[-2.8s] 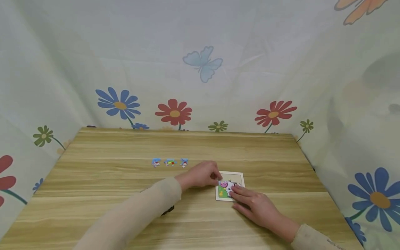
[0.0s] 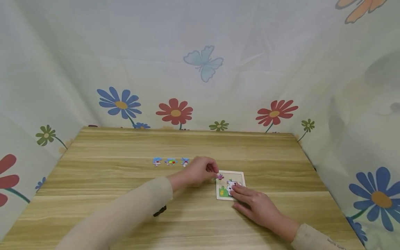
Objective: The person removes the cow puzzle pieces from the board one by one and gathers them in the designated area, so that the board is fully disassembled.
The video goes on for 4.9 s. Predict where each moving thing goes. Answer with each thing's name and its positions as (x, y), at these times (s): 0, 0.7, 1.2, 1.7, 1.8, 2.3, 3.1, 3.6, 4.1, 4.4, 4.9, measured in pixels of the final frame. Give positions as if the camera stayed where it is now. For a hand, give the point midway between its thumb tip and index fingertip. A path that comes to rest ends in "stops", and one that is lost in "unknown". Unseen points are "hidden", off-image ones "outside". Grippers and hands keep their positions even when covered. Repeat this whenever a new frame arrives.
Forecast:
pink cow snout puzzle piece: (219, 176) (196, 170) (168, 170) (155, 172) stops
left hand: (213, 173) (190, 167) (163, 167) (151, 168) (151, 168) (152, 168) (152, 170) (151, 170) (159, 168) (178, 168) (205, 169)

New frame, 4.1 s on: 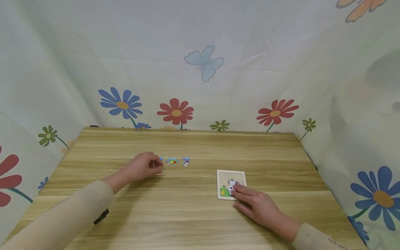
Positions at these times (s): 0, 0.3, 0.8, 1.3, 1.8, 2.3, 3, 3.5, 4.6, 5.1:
left hand: (160, 168) (179, 168) (206, 169) (221, 174) (226, 178) stops

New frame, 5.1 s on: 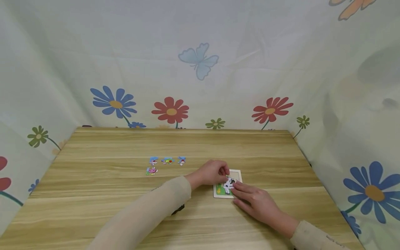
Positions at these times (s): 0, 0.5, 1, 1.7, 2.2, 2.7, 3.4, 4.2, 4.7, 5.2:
white cow body puzzle piece: (229, 183) (228, 182) (227, 180) (194, 169) (176, 167) (167, 170) stops
left hand: (223, 176) (223, 175) (221, 172) (190, 161) (172, 159) (164, 162) (166, 164) (164, 170) stops

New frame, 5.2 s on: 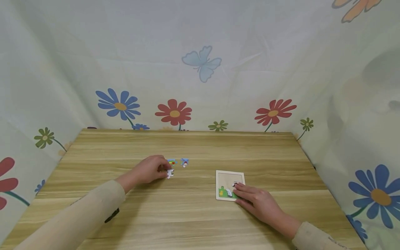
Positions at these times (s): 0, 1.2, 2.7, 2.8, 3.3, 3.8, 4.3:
left hand: (167, 171) (212, 173) (231, 178) stops

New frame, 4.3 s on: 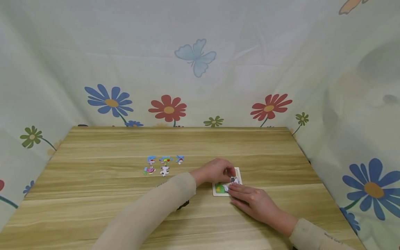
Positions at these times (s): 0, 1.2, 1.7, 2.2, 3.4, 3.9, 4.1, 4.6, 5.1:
black-spotted cow rump puzzle piece: (234, 180) (234, 178) (222, 171) (194, 166) (177, 170) stops
left hand: (227, 177) (229, 173) (217, 166) (191, 161) (175, 165) (174, 165) (174, 165) (174, 169) (174, 169)

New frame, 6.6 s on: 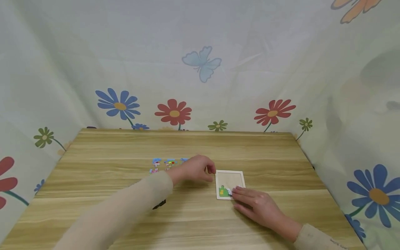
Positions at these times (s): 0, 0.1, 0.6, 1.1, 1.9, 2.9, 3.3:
left hand: (209, 176) (212, 178) (218, 183) (218, 185) (218, 187) stops

